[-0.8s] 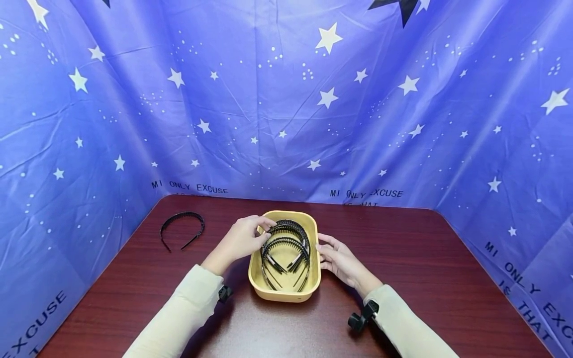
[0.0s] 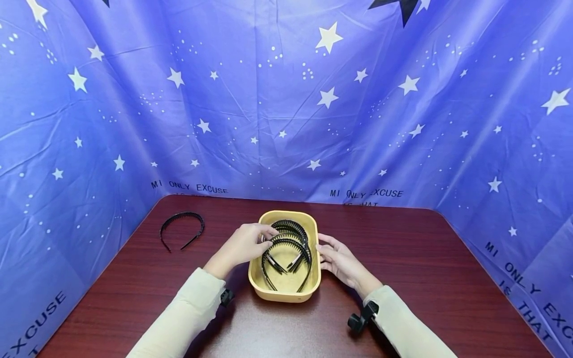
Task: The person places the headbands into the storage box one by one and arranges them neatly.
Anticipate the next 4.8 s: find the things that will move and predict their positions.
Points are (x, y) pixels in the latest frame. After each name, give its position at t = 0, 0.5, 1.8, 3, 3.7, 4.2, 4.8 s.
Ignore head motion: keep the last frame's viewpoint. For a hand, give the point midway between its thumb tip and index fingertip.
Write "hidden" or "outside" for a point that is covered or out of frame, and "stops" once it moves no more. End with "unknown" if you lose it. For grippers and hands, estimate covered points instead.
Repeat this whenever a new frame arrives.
left hand: (279, 240) (278, 241) (275, 239) (220, 211) (193, 201) (180, 208) (169, 217)

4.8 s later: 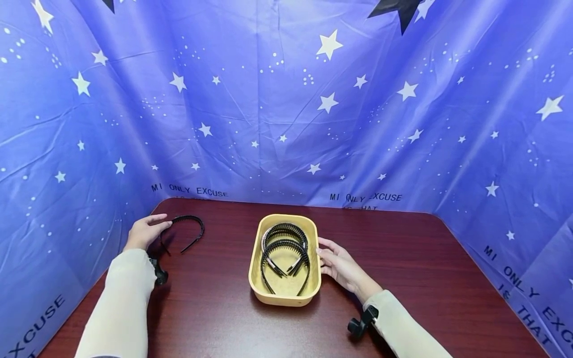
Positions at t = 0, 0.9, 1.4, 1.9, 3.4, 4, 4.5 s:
black toothed headband: (183, 234) (182, 234) (182, 235) (182, 237) (198, 231) (211, 222) (229, 218)
left hand: (169, 219) (165, 229) (164, 230) (164, 232) (187, 212) (201, 204) (218, 198)

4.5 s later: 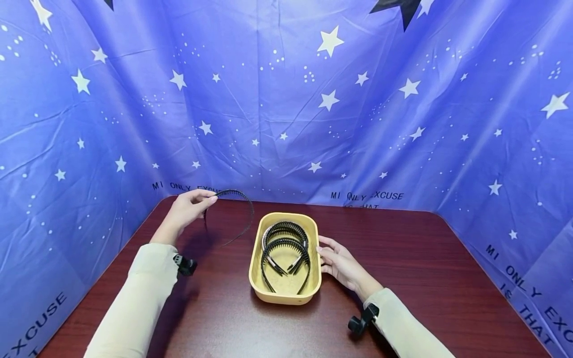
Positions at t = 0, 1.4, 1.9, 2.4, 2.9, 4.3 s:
black toothed headband: (229, 217) (271, 234) (279, 244) (285, 253) (288, 261) (287, 263)
left hand: (218, 196) (257, 213) (265, 224) (269, 234) (272, 244) (272, 246)

